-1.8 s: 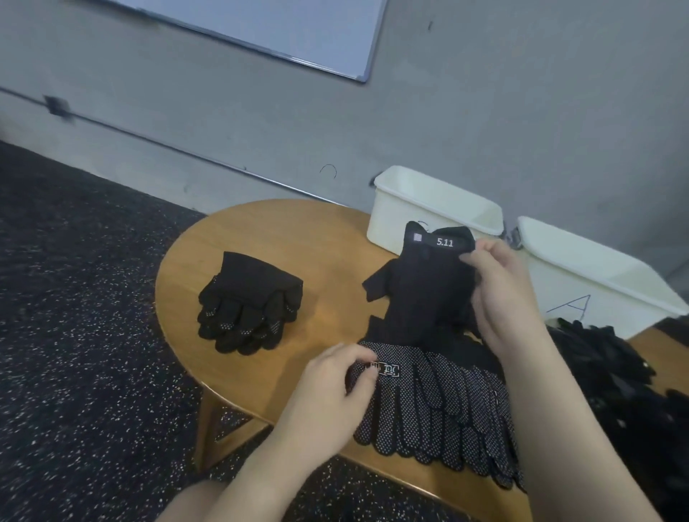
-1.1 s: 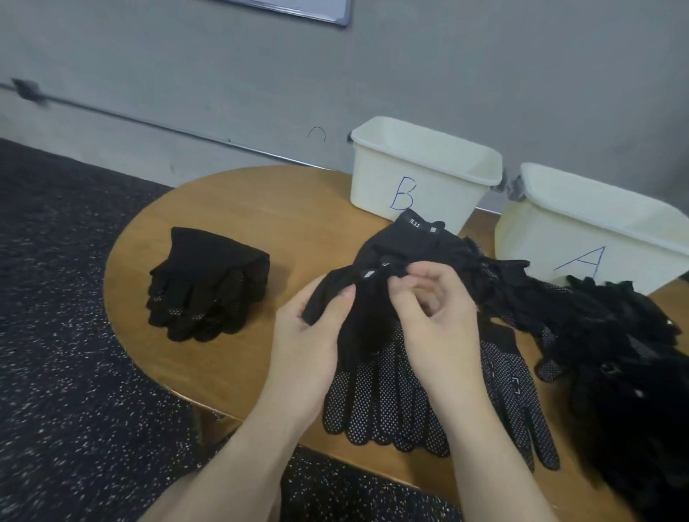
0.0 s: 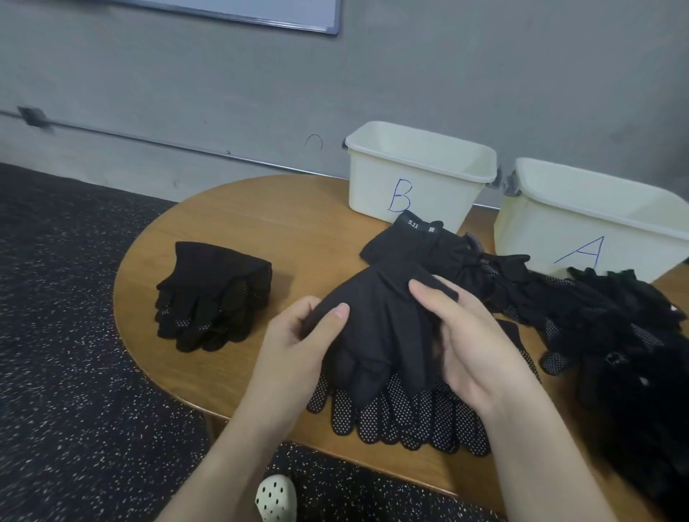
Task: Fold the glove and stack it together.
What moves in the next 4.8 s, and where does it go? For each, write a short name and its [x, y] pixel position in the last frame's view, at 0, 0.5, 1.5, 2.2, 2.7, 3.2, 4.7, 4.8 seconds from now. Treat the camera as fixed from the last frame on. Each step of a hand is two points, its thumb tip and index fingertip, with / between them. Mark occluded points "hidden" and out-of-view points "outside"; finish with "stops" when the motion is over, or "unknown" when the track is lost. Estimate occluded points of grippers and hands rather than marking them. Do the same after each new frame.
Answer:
black fingerless glove: [377, 328] [336, 282] [310, 277] stops
black fingerless glove: [401, 241] [401, 241] [401, 241] [401, 241] [401, 241] [401, 241] [384, 300] [377, 301]
left hand: [347, 306]/[341, 331] [295, 288]/[300, 287] [355, 333]/[358, 316] [413, 386]/[397, 321] [420, 366]/[411, 314] [424, 340]/[415, 304] [365, 286]/[370, 266] [360, 284]/[367, 266]
right hand: [409, 283]/[392, 272] [356, 255]/[353, 245] [409, 306]/[422, 317] [420, 342]/[429, 365] [427, 362]/[440, 371] [437, 255]/[438, 259] [400, 246]/[411, 268] [393, 248]/[409, 272]

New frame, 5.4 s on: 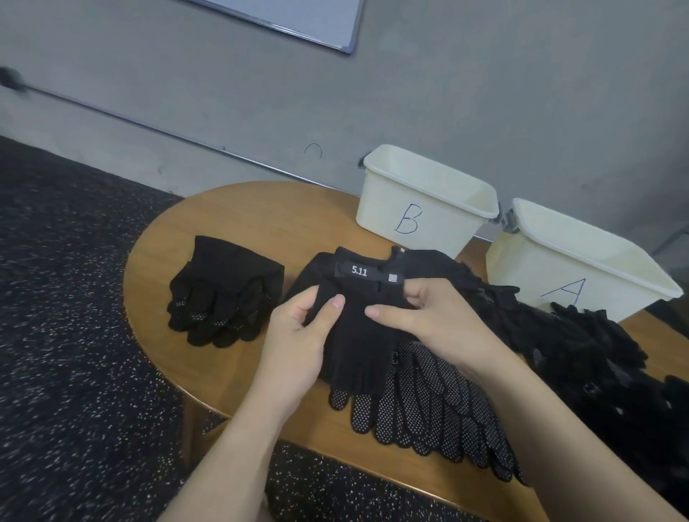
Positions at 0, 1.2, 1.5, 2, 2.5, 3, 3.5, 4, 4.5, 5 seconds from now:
black fingerless glove: [360, 323] [325, 286] [328, 287] [328, 278] stops
black fingerless glove: [439, 268] [439, 268] [439, 268] [439, 268] [439, 268] [439, 268] [425, 268] [447, 211] [390, 342] [376, 365]
left hand: [338, 294]/[354, 289] [290, 283]/[285, 273] [295, 291]/[293, 281] [328, 303]/[307, 272] [328, 305]/[303, 272] [402, 346]/[393, 308] [393, 333]/[371, 296] [396, 328]/[382, 298] [371, 326]/[385, 321] [368, 336]/[360, 335]
right hand: [370, 309]/[363, 293] [344, 268]/[366, 285] [343, 274]/[363, 285] [341, 266]/[342, 249] [335, 292]/[333, 260] [412, 283]/[419, 266] [434, 255]/[431, 260] [483, 191]/[476, 216] [430, 321]/[405, 325] [415, 350]/[422, 349]

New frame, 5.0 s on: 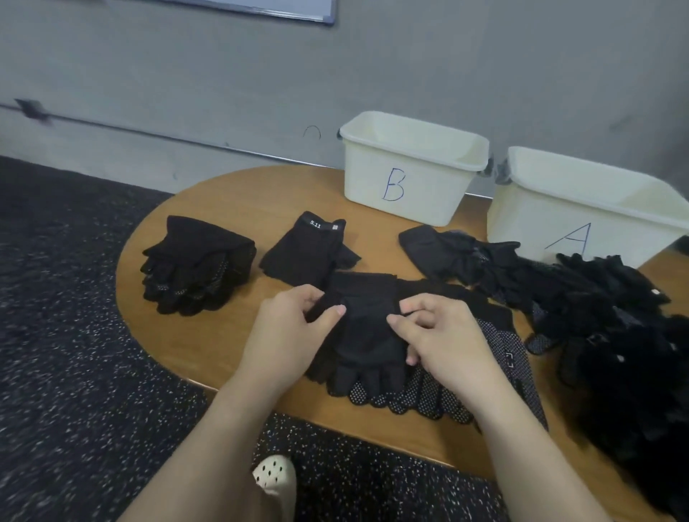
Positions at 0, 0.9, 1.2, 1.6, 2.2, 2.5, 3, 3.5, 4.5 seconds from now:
black fingerless glove: [364, 334] [376, 343] [376, 343] [376, 343] [376, 343] [376, 343] hidden hidden hidden
black fingerless glove: [436, 251] [436, 251] [436, 251] [436, 251] [399, 223] [365, 275] [352, 321] [366, 331] [368, 345]
left hand: [341, 303]/[335, 304] [377, 363]/[372, 305] [380, 368]/[371, 304] [369, 335]/[352, 288] [345, 299]/[346, 292] [326, 302]/[333, 317] [323, 297]/[333, 285] [345, 312]/[325, 339] [310, 311]/[292, 346]
right hand: [391, 313]/[398, 312] [406, 297]/[408, 313] [421, 267]/[420, 257] [419, 261]/[423, 243] [421, 205]/[403, 206] [389, 252]/[366, 248] [355, 270]/[341, 280] [375, 284]/[369, 281] [380, 295]/[391, 298]

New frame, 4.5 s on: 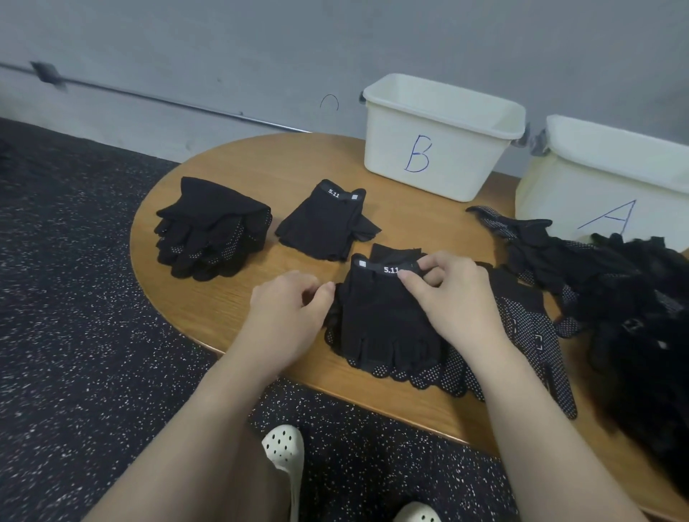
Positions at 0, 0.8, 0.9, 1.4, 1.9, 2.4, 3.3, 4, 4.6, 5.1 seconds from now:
black fingerless glove: hidden hidden hidden hidden hidden hidden [378, 300] [425, 309] [496, 296] [460, 288]
black fingerless glove: [388, 317] [362, 320] [362, 320] [362, 320] [377, 315] [379, 317] [415, 309] [467, 314] [556, 314] [531, 310]
left hand: [328, 280]/[309, 315] [333, 287]/[331, 297] [339, 285]/[340, 288] [350, 282]/[348, 273] [369, 264]/[367, 257] [370, 275]/[373, 261] [406, 270]/[395, 235] [395, 270]/[400, 229] [396, 281]/[382, 232] [393, 263]/[406, 246]
right hand: [401, 267]/[413, 271] [356, 313]/[357, 264] [355, 313]/[357, 265] [361, 319]/[378, 266] [372, 330]/[406, 274] [375, 331]/[405, 272] [408, 294]/[414, 276] [443, 277]/[445, 297] [538, 266]/[521, 269] [505, 261]/[486, 256]

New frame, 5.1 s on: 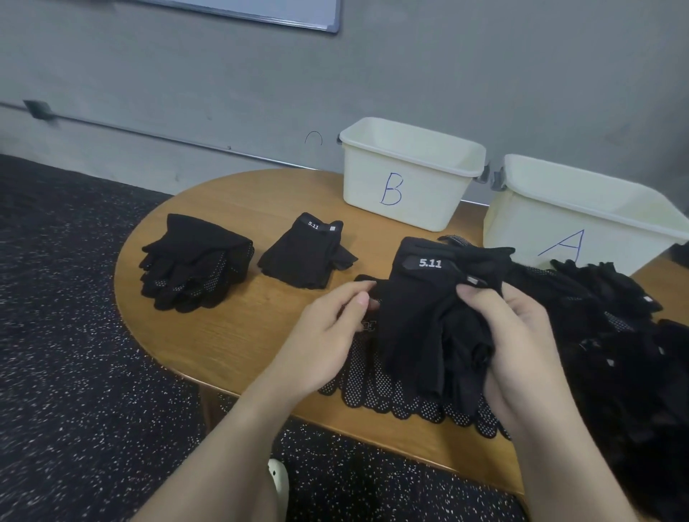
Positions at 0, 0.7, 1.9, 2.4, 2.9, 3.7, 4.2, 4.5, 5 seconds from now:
black fingerless glove: [425, 314] [327, 316] [300, 244] stops
black full-finger glove with white grip dots: [473, 255] [473, 255] [473, 255] [473, 255] [473, 255] [473, 255] [471, 248] [461, 209] [386, 278]
left hand: [363, 292]/[377, 275] [324, 308]/[330, 295] [263, 257]/[249, 240] [301, 271]/[289, 240] [311, 276]/[306, 248] [406, 341]/[412, 302] [398, 317]/[406, 303] [395, 322]/[400, 310] [384, 336]/[388, 307]
right hand: [460, 289]/[443, 284] [329, 289]/[331, 281] [322, 216]/[325, 221] [303, 236]/[301, 211] [321, 230]/[328, 208] [467, 261]/[471, 258] [480, 251]/[474, 257] [474, 197]/[461, 200] [415, 250]/[398, 238]

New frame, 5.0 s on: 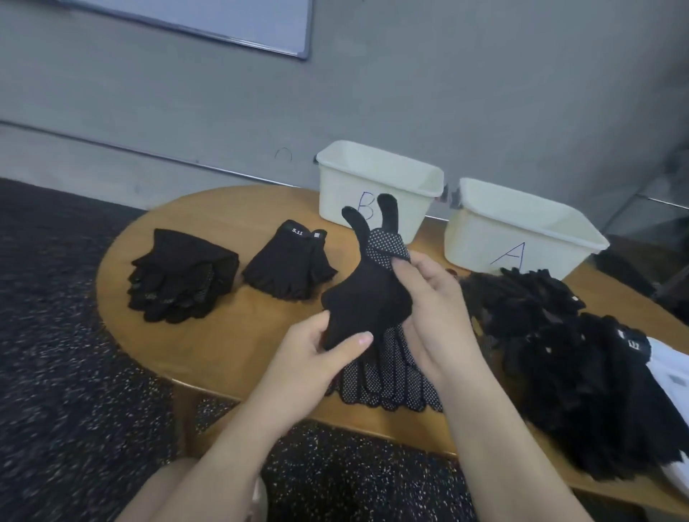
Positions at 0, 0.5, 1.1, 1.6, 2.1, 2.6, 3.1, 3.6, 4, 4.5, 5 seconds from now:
black full-finger glove with white grip dots: [369, 285] [315, 316] [353, 333] [358, 332] [347, 327] [345, 329] [348, 337] [351, 339] [353, 339] stops
left hand: [371, 334]/[372, 310] [317, 298]/[324, 284] [350, 317]/[356, 306] [331, 291]/[354, 300] [326, 302]/[336, 301] [324, 303]/[325, 309] [334, 314]/[323, 304] [326, 312]/[325, 294] [330, 313]/[326, 298] [330, 308]/[331, 297] [330, 318]/[332, 297]
right hand: [393, 260]/[380, 251] [414, 301]/[408, 299] [361, 303]/[370, 312] [391, 280]/[378, 292] [370, 283]/[369, 299] [364, 284]/[367, 303] [370, 301]/[375, 313] [374, 304]/[379, 314] [380, 307]/[383, 316] [378, 307]/[382, 314] [387, 319]/[385, 315]

